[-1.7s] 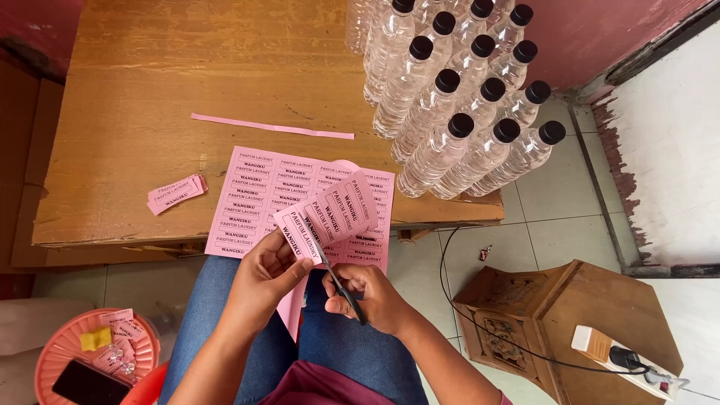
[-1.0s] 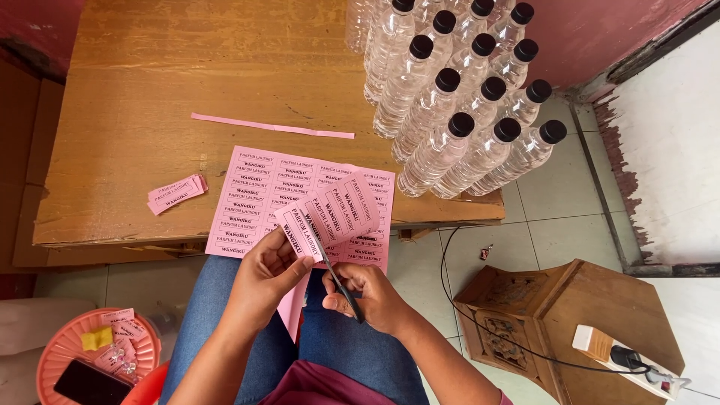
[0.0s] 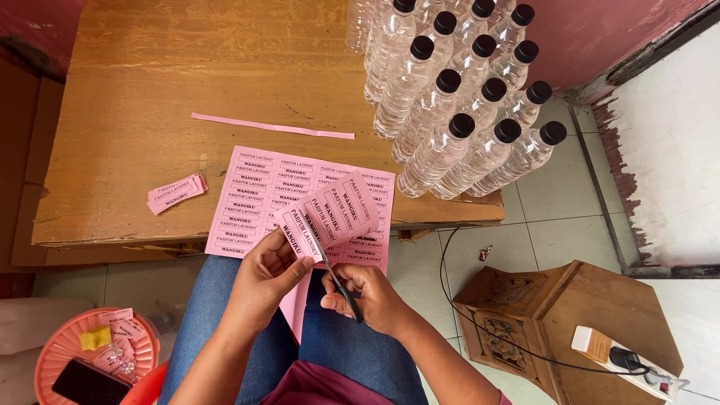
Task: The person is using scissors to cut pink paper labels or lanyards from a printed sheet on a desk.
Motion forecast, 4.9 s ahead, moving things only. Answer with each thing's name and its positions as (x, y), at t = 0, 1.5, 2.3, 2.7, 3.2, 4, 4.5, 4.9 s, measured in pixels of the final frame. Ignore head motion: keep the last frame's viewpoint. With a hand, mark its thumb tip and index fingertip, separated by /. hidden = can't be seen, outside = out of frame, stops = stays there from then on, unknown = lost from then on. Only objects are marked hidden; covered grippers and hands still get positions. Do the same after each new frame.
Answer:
partly cut pink label sheet: (332, 217) (332, 217) (347, 228) stops
left hand: (311, 258)/(312, 231) (313, 259)/(313, 226) (321, 270)/(324, 248) (327, 274)/(329, 252) (327, 273)/(331, 249) (329, 272)/(331, 254) stops

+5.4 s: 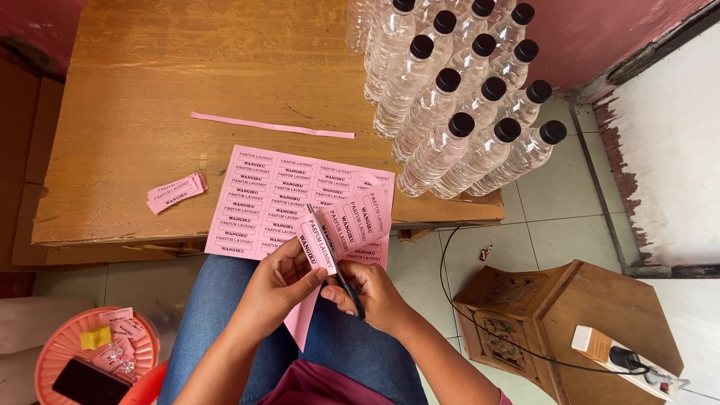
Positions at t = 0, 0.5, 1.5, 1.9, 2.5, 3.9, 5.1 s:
black-handled scissors: (339, 273) (337, 271) (285, 220) (336, 268) (325, 277) (328, 280) (399, 231)
partly cut pink label sheet: (349, 230) (347, 226) (295, 228) (295, 228) (295, 228) (295, 228) (330, 234)
single pink label: (316, 245) (313, 241) (220, 201) (159, 199) (168, 197) (174, 187) (173, 191)
left hand: (326, 271)/(329, 251) (323, 267)/(325, 250) (245, 216)/(234, 195) (167, 202)/(169, 212) (180, 206)/(180, 205) (175, 209)/(176, 162) (347, 302)/(349, 266)
right hand: (322, 291)/(332, 293) (321, 290)/(331, 292) (278, 242)/(284, 232) (322, 294)/(340, 274) (314, 312)/(336, 277) (322, 311)/(336, 278) (377, 252)/(400, 246)

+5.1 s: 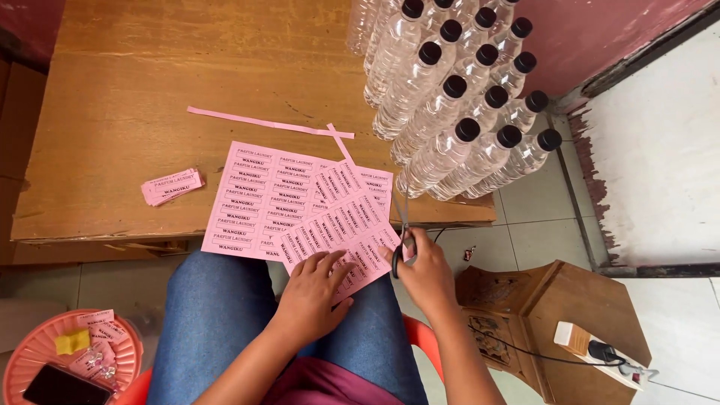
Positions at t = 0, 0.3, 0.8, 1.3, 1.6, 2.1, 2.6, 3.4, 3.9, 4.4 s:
black-handled scissors: (403, 230) (405, 231) (421, 234) (442, 222) (453, 224) (459, 226) (339, 278) (347, 263) stops
partly cut pink label sheet: (343, 231) (347, 230) (360, 248) (353, 262) (350, 256) (341, 225) (348, 210) (362, 217) stops
left hand: (350, 300)/(353, 263) (342, 302)/(356, 271) (320, 269)/(327, 248) (293, 226)/(292, 223) (281, 231)/(278, 231) (274, 225)/(272, 224) (279, 231)/(275, 230) (287, 241)/(300, 245) stops
right hand: (382, 249)/(403, 244) (398, 250)/(409, 242) (403, 247)/(413, 225) (410, 242)/(426, 222) (419, 232)/(440, 219) (425, 238)/(446, 220) (331, 298)/(334, 299) (335, 282)/(334, 276) (334, 286)/(336, 283) (331, 287)/(337, 283)

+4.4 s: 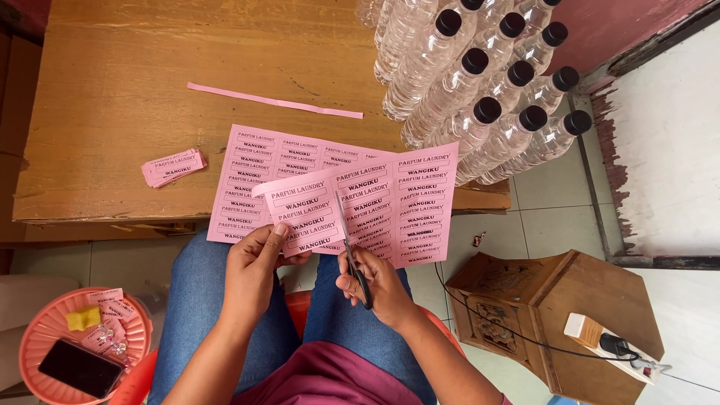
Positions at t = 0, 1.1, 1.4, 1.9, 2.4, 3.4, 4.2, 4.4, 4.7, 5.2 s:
black-handled scissors: (349, 252) (349, 253) (348, 254) (348, 254) (348, 255) (347, 253) (348, 253) (350, 253) (345, 258) (343, 268)
partly cut pink label sheet: (369, 208) (324, 211) (324, 211) (324, 211) (323, 212) (322, 211) (320, 211) (324, 209) (320, 206) (334, 210)
left hand: (282, 227)/(299, 235) (280, 229)/(298, 235) (278, 227)/(297, 234) (278, 227)/(296, 232) (277, 226)/(295, 231) (279, 226)/(295, 230) (312, 242)/(307, 227) (344, 244)/(340, 233) (319, 232)/(316, 232) (315, 229)/(310, 222)
right hand: (333, 278)/(339, 273) (334, 279)/(342, 275) (333, 280)/(342, 276) (332, 281)/(342, 278) (331, 282)/(341, 278) (332, 282)/(342, 278) (330, 281)/(341, 279) (331, 278)/(341, 276) (328, 287)/(339, 279) (327, 297)/(338, 286)

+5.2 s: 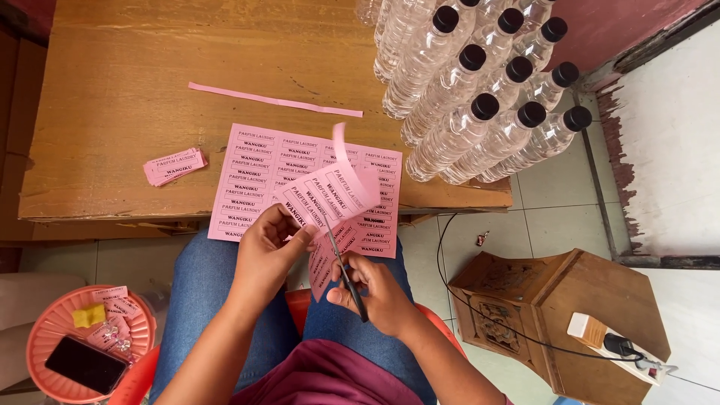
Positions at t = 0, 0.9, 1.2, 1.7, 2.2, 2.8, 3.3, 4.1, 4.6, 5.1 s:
left hand: (312, 227)/(308, 220) (315, 234)/(308, 243) (316, 232)/(306, 239) (316, 234)/(293, 200) (317, 233)/(285, 188) (315, 235)/(276, 184) stops

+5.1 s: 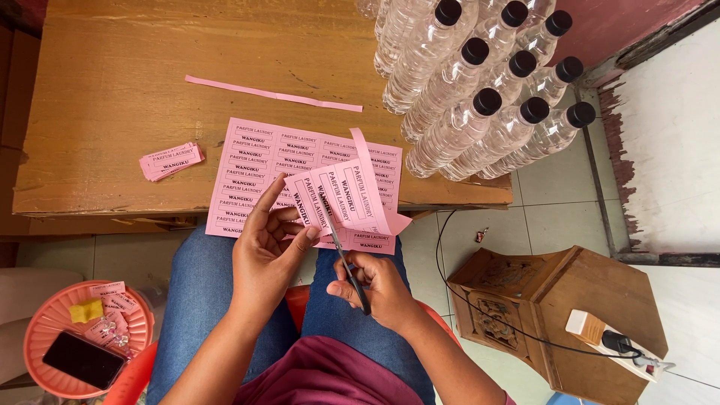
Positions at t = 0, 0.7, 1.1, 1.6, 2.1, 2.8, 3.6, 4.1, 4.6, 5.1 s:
black-handled scissors: (341, 254) (341, 254) (341, 253) (341, 252) (341, 252) (341, 253) (349, 256) (357, 255) stops
partly cut pink label sheet: (340, 201) (340, 200) (340, 199) (339, 200) (339, 199) (339, 200) (350, 209) (360, 216) stops
left hand: (313, 231)/(276, 180) (313, 231)/(277, 180) (313, 231)/(277, 180) (311, 231)/(275, 184) (311, 231)/(276, 182) (313, 232)/(278, 183) (326, 243)/(298, 190) (339, 253)/(316, 197) stops
right hand: (328, 287)/(338, 282) (327, 287)/(338, 283) (328, 286)/(339, 283) (327, 287)/(338, 283) (327, 287)/(338, 284) (327, 286)/(338, 284) (332, 291)/(341, 286) (336, 280)/(344, 281) (341, 272)/(346, 284) (340, 271)/(347, 281)

